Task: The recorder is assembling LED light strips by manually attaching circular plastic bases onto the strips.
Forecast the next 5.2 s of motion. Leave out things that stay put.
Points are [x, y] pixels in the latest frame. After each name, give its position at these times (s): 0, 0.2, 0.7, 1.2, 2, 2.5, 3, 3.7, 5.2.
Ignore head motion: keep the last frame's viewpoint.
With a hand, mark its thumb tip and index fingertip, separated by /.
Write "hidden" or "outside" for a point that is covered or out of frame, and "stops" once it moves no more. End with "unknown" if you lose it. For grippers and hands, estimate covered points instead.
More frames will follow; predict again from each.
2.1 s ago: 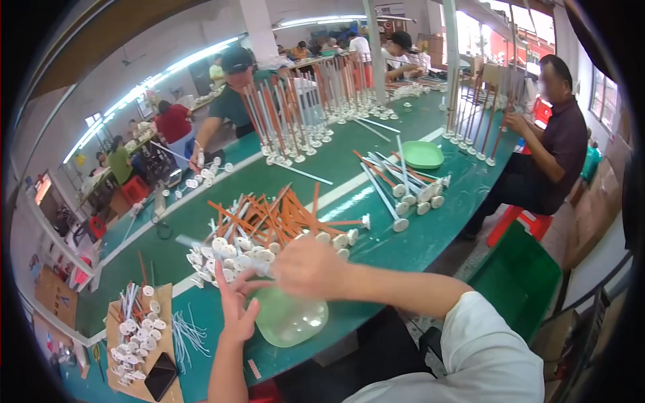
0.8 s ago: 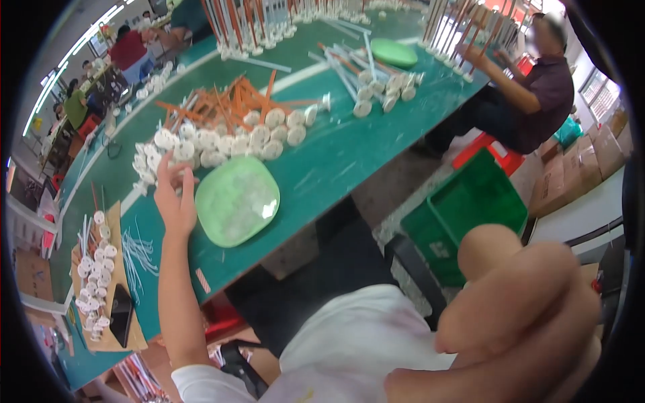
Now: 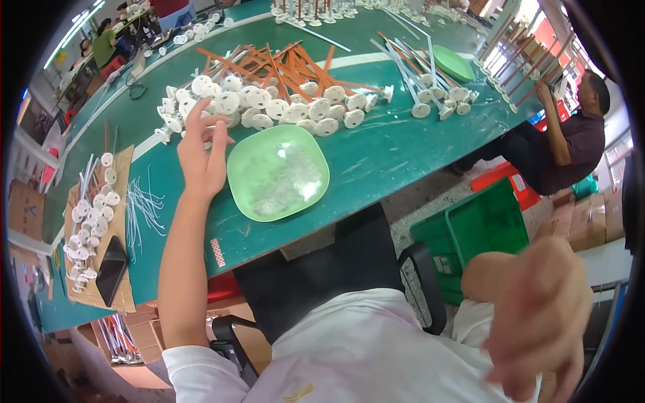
LED strip with round white base: hidden hidden [284, 75] [250, 128] [199, 84] [211, 108] [200, 108] [193, 107] [200, 112]
left hand: [222, 125]/[210, 99] [216, 137]/[206, 115] [247, 147]/[227, 110] [277, 190]/[247, 129] [253, 143]/[250, 109] [256, 142]/[253, 114] [251, 135]/[248, 123] [244, 129]/[240, 116] [245, 142]/[246, 118]
right hand: [485, 328]/[478, 311] [345, 123]/[341, 102] [290, 81]/[284, 48] [250, 176]/[215, 152] [249, 131]/[239, 118] [253, 137]/[247, 124] [288, 192]/[282, 189] [266, 150]/[260, 152] [257, 135]/[249, 124]

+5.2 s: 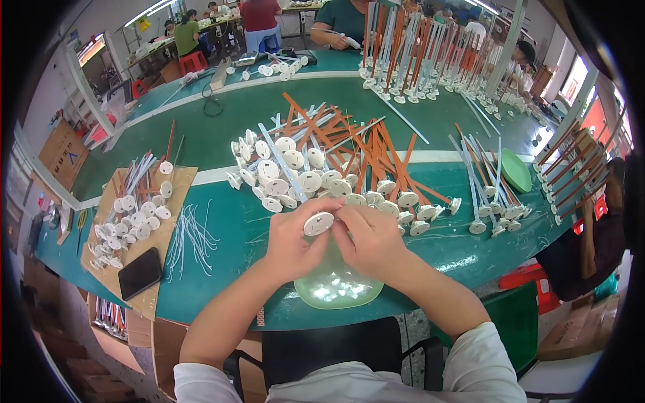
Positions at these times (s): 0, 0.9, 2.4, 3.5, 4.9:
LED strip with round white base: [290, 178] [285, 179] [254, 216] [256, 212] [475, 165]
left hand: [326, 224]/[335, 204] [319, 221]/[329, 202] [318, 255]/[318, 213] [323, 253]/[320, 206] [309, 198]/[308, 199]
right hand: [339, 221]/[337, 211] [340, 218]/[338, 211] [342, 244]/[342, 240] [335, 238]/[336, 232] [474, 189]/[476, 189]

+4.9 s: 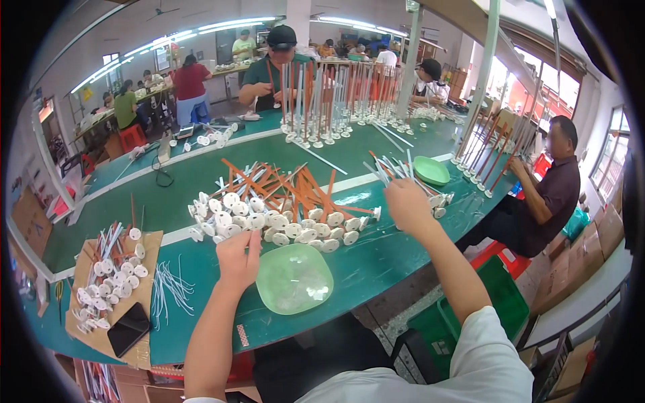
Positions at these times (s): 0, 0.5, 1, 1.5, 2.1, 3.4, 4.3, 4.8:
LED strip with round white base: hidden [283, 183] [227, 175] [244, 190] [242, 189] [262, 175] [238, 203] [216, 206]
left hand: [258, 235]/[258, 236] [269, 242]/[265, 247] [266, 236]/[270, 228] [267, 250]/[278, 234] [266, 249]/[278, 233] [285, 242]/[276, 231] [269, 242]/[263, 226] [252, 239]/[248, 216]
right hand: [389, 194]/[391, 194] [294, 206]/[304, 208] [261, 219]/[263, 205] [281, 242]/[278, 231] [286, 238]/[281, 230] [415, 311]/[406, 296] [290, 267]/[287, 265] [280, 252]/[272, 251]

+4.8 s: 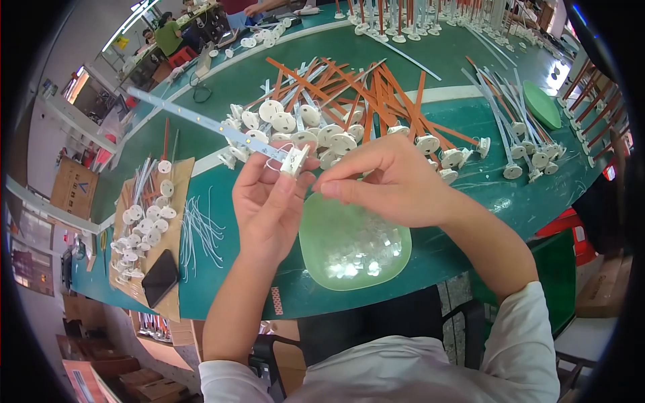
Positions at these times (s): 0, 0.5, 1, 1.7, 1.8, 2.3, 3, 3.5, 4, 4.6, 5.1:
LED strip with round white base: [227, 131] [244, 180] [241, 172] [243, 163] [241, 167] [220, 173] [228, 153] [531, 113] hidden hidden hidden
LED strip with round white base: hidden hidden hidden hidden hidden hidden hidden hidden [381, 107] [298, 91] [283, 99]
left hand: [287, 181]/[285, 140] [288, 190]/[277, 146] [293, 192]/[282, 155] [290, 176]/[283, 150] [288, 178]/[290, 150] [299, 187]/[271, 154] [295, 179]/[264, 134] [320, 164]/[309, 139] [324, 173]/[318, 162] [332, 198]/[357, 173] [320, 194]/[346, 173]
right hand: [334, 199]/[323, 196] [328, 187]/[320, 172] [326, 190]/[319, 177] [326, 179]/[324, 174] [327, 174]/[324, 167] [321, 184]/[319, 179] [331, 174]/[328, 154] [537, 140]/[536, 119] [390, 120]/[402, 117] [328, 146]/[333, 166] [345, 185]/[341, 170]

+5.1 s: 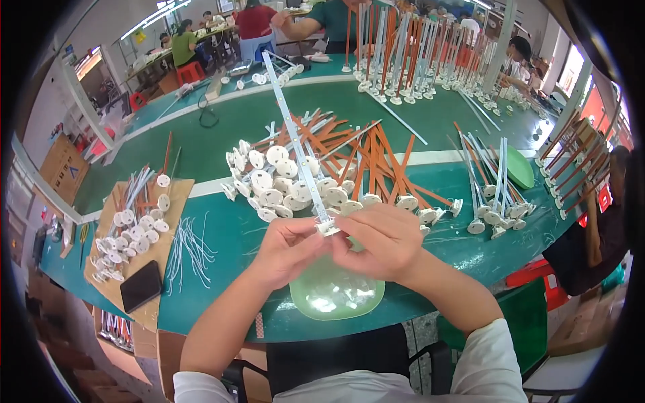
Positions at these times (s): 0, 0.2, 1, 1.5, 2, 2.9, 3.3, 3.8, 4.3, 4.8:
LED strip with round white base: [298, 151] [305, 154] [302, 134] [255, 152] [269, 149] [255, 207] [259, 222] [260, 218] [258, 216] [266, 210]
left hand: [317, 236]/[338, 221] [316, 236]/[340, 227] [334, 238]/[341, 216] [289, 192]/[302, 191] [305, 199]/[314, 197] [313, 230]/[323, 197] [310, 236]/[317, 196] [307, 235]/[314, 197] [316, 231]/[318, 200] [322, 231]/[323, 207]
right hand: [339, 231]/[339, 219] [345, 232]/[342, 222] [357, 205]/[357, 202] [369, 253]/[362, 247] [353, 279]/[346, 272] [337, 234]/[330, 225] [333, 237]/[329, 228] [332, 236]/[330, 223] [336, 232]/[335, 228] [341, 229]/[338, 228]

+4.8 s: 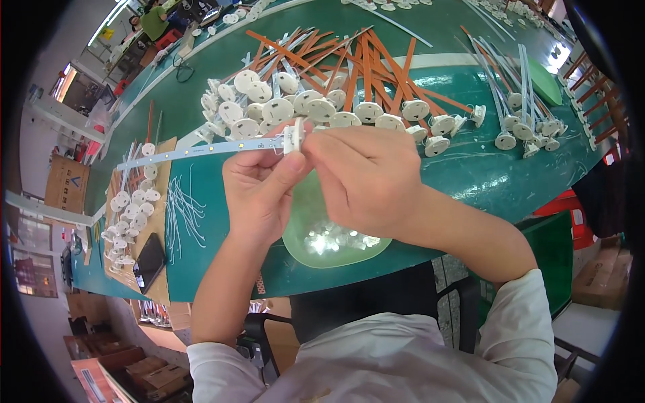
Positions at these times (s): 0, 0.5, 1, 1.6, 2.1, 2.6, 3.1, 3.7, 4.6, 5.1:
LED strip with round white base: [220, 148] [307, 49] hidden hidden hidden hidden hidden hidden hidden hidden
LED strip with round white base: hidden hidden hidden [365, 31] [313, 62] [377, 121] [382, 143] [398, 132] outside [253, 56]
LED strip with round white base: hidden hidden hidden [322, 2] [284, 11] [346, 60] stops
left hand: [298, 159]/[297, 128] [290, 154]/[300, 140] [300, 141]/[296, 138] [316, 151]/[314, 141] [315, 147]/[337, 135] [298, 197]/[324, 185] [308, 174]/[315, 153] [288, 147]/[301, 146] [242, 123]/[259, 100] [287, 147]/[309, 138]
right hand: [322, 152]/[316, 150] [373, 128]/[367, 96] [452, 84]/[461, 77] [382, 64]/[393, 73] [323, 104]/[329, 115] [417, 40]/[416, 47] [343, 173]/[330, 159] [337, 131]/[334, 126] [382, 183]/[377, 166] [310, 139]/[302, 133]

